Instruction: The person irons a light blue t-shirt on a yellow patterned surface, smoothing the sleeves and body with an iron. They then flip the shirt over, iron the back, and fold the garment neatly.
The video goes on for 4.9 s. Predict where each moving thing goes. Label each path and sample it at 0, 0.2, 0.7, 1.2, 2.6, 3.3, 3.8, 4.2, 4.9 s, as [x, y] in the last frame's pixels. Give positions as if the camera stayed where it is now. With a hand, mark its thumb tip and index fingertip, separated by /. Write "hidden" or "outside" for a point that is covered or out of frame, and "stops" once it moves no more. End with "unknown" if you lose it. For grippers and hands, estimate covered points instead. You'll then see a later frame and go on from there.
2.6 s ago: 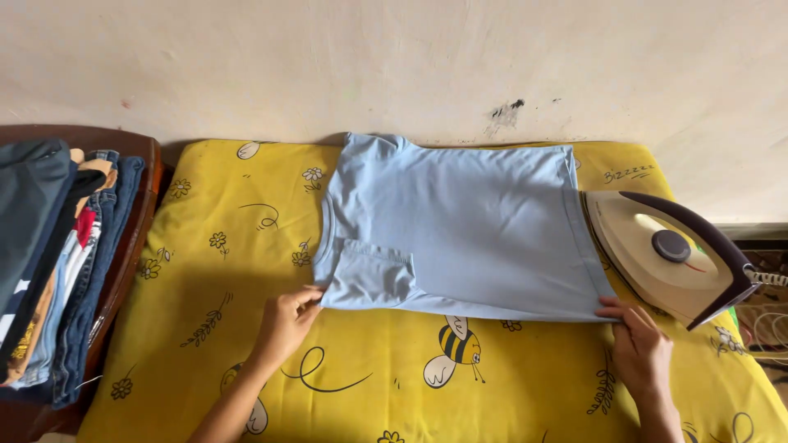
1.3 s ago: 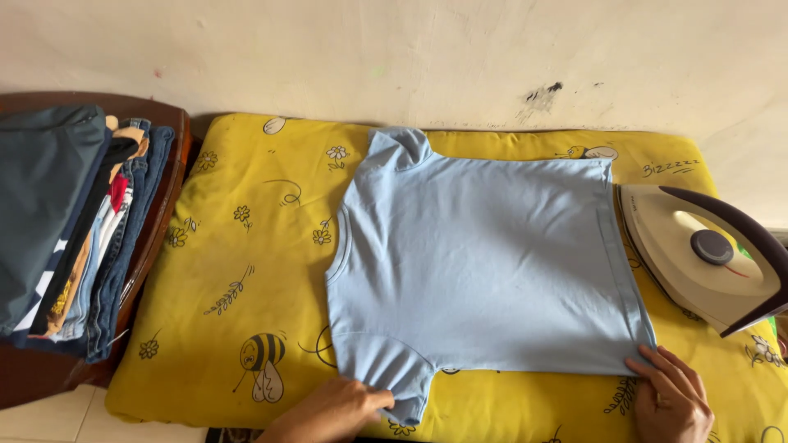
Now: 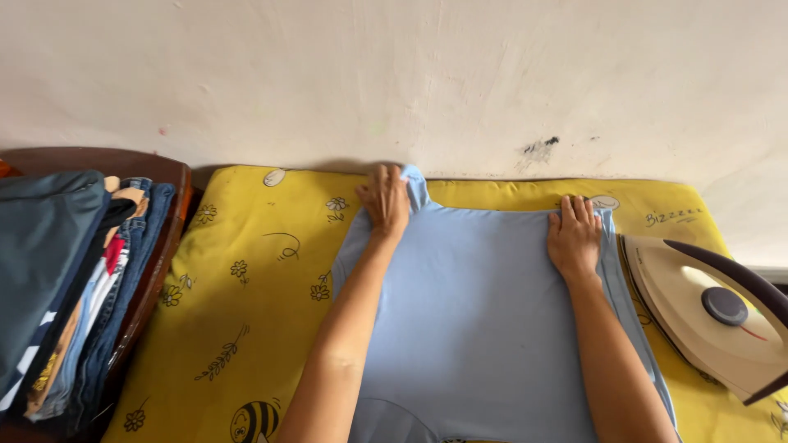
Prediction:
cream and purple iron: [717, 314] [717, 314] [717, 314] [704, 292] [512, 346] [585, 348] [586, 349] [598, 360] [597, 351]
left hand: [408, 184]/[397, 175] [447, 217]/[439, 196] [474, 255]/[464, 220] [361, 295]/[356, 283] [417, 217]/[425, 220] [491, 239]/[479, 209] [495, 229]/[485, 209] [528, 236]/[520, 212] [524, 234]/[518, 209]
right hand: [551, 216]/[566, 198] [531, 225]/[550, 201] [574, 337]/[609, 311] [688, 265]/[712, 258] [469, 307]/[505, 307] [555, 303]/[597, 310] [563, 298]/[595, 308] [596, 211]/[598, 210] [588, 316]/[578, 277]

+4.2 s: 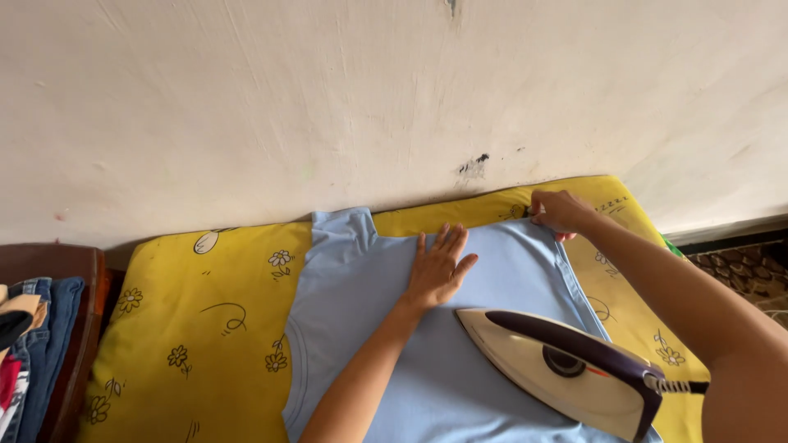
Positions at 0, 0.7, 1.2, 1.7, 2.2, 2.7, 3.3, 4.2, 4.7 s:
light blue t-shirt: [443, 338] [443, 347] [443, 347] [443, 347] [438, 336] [452, 352] [450, 345] [451, 346] [445, 351]
cream and purple iron: [566, 367] [563, 357] [569, 313] [573, 280] [530, 250] [604, 411] [512, 431] [393, 423] [424, 368]
left hand: [477, 255]/[466, 230] [473, 253]/[463, 227] [476, 256]/[464, 231] [479, 263]/[468, 238] outside outside outside outside outside
right hand: [536, 213]/[538, 211] [547, 331]/[530, 292] [562, 275]/[558, 250] [566, 240]/[567, 219] [515, 237]/[533, 224] [584, 416]/[615, 400] outside/[513, 425] outside/[374, 416] [393, 380]/[416, 355]

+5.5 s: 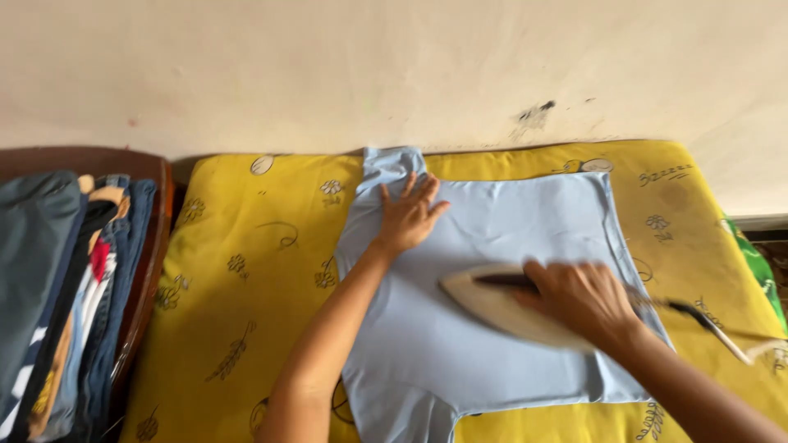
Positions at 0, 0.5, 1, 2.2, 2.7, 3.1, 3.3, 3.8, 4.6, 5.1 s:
cream and purple iron: [532, 304] [569, 323] [628, 208] [671, 370] [507, 324] [676, 372] [592, 376] [422, 353] [454, 336] [387, 235]
left hand: [450, 209]/[442, 185] [448, 204]/[435, 175] [494, 214]/[473, 180] [356, 367]/[319, 321] [363, 412]/[316, 352] [359, 414]/[317, 354] [358, 415]/[314, 360] [354, 421]/[299, 365] [351, 230]/[337, 233] [340, 224]/[322, 214]
right hand: [518, 290]/[543, 275] [536, 299]/[569, 288] [611, 170]/[649, 182] [656, 365]/[661, 353] [481, 320]/[494, 297] [658, 380]/[678, 359] [574, 382]/[599, 367] [401, 347]/[429, 325] [440, 310]/[468, 297] [372, 207]/[358, 188]

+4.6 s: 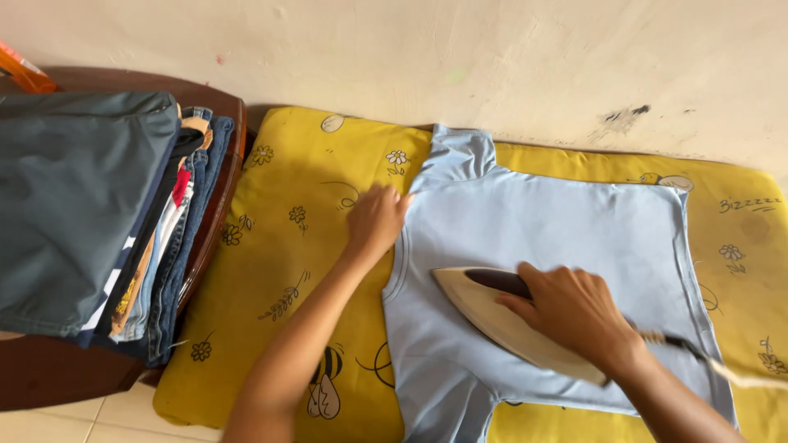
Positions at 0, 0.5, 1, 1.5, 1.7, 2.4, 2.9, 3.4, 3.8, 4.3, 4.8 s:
light blue t-shirt: [542, 285] [544, 289] [544, 289] [533, 286] [528, 284] [533, 288] [544, 284] [544, 284] [541, 280] [533, 253] [538, 256]
cream and purple iron: [523, 317] [462, 210] [448, 231] [592, 288] [595, 214] [713, 240] [732, 395] outside stops
left hand: [412, 202]/[395, 203] [402, 194]/[386, 182] [389, 218]/[372, 184] [497, 165]/[491, 165] [491, 164]/[482, 163] [491, 163]/[481, 166] [485, 353]/[499, 313] [402, 429]/[406, 417] [425, 335]/[439, 331] [406, 298]/[398, 242] [405, 309]/[401, 254]
right hand: [499, 293]/[527, 286] [443, 182]/[431, 161] [413, 207]/[428, 193] [549, 272]/[575, 259] [555, 191]/[586, 187] [663, 210]/[694, 216] [676, 370]/[700, 367] [744, 365]/[779, 345] [741, 354]/[718, 337] [693, 283]/[701, 304] [684, 310]/[712, 310]

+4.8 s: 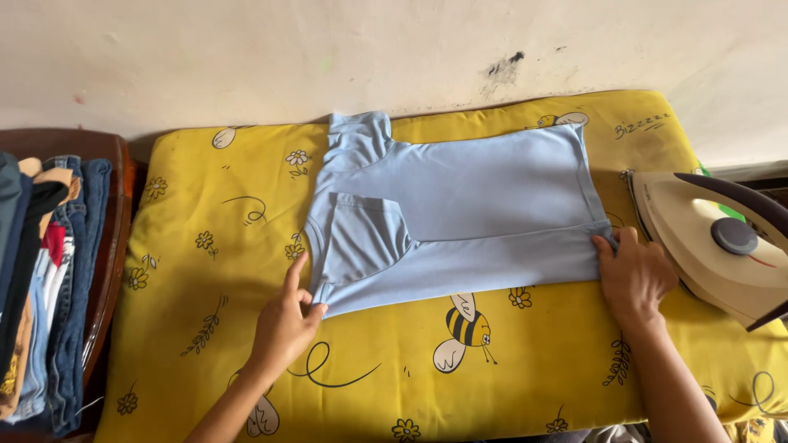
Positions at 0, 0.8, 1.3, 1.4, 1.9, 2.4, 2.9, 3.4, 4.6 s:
cream and purple iron: [726, 244] [726, 244] [726, 244] [726, 244] [726, 244] [726, 244] [540, 273] [500, 258] [644, 179]
left hand: [324, 307]/[306, 254] [394, 295]/[386, 251] [331, 229]/[370, 245] [325, 226]/[370, 246] [331, 263]/[321, 248] [413, 326]/[418, 291] [322, 316]/[297, 285] [320, 313]/[289, 266] [351, 144]/[326, 130]
right hand: [594, 240]/[618, 234] [404, 218]/[402, 193] [365, 219]/[366, 197] [365, 226]/[358, 203] [409, 297]/[377, 253] [696, 215]/[733, 182] [533, 273]/[564, 251] [498, 268]/[530, 247] [545, 144]/[527, 128]

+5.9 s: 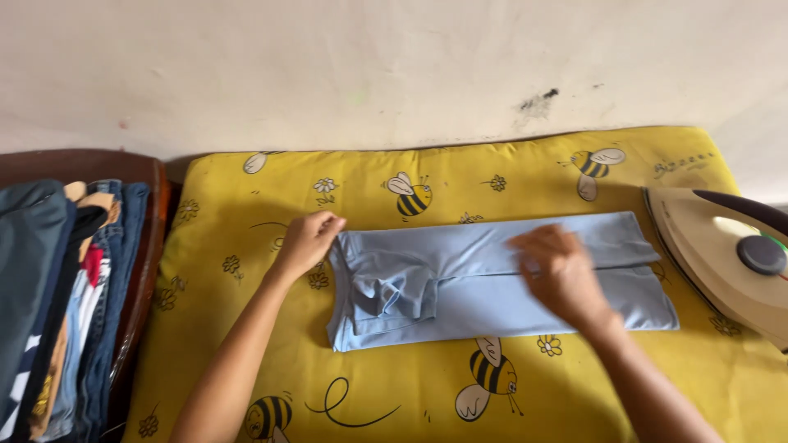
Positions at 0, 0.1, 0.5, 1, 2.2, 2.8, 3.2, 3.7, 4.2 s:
cream and purple iron: [736, 258] [736, 258] [736, 258] [736, 258] [736, 258] [759, 255] [524, 228] [671, 208] [707, 198]
left hand: [344, 221]/[342, 226] [351, 228]/[349, 230] [341, 291]/[379, 279] [369, 272]/[359, 268] [482, 267]/[497, 237] [414, 222]/[408, 208] [431, 261]/[412, 221] [430, 264]/[412, 221] [565, 273]/[550, 223]
right hand: [524, 257]/[512, 246] [445, 285]/[444, 270] [427, 309]/[412, 309] [419, 259]/[412, 259] [571, 240]/[596, 209] [711, 211]/[760, 219] [490, 230]/[524, 207] [637, 197]/[685, 186] [606, 247]/[640, 250]

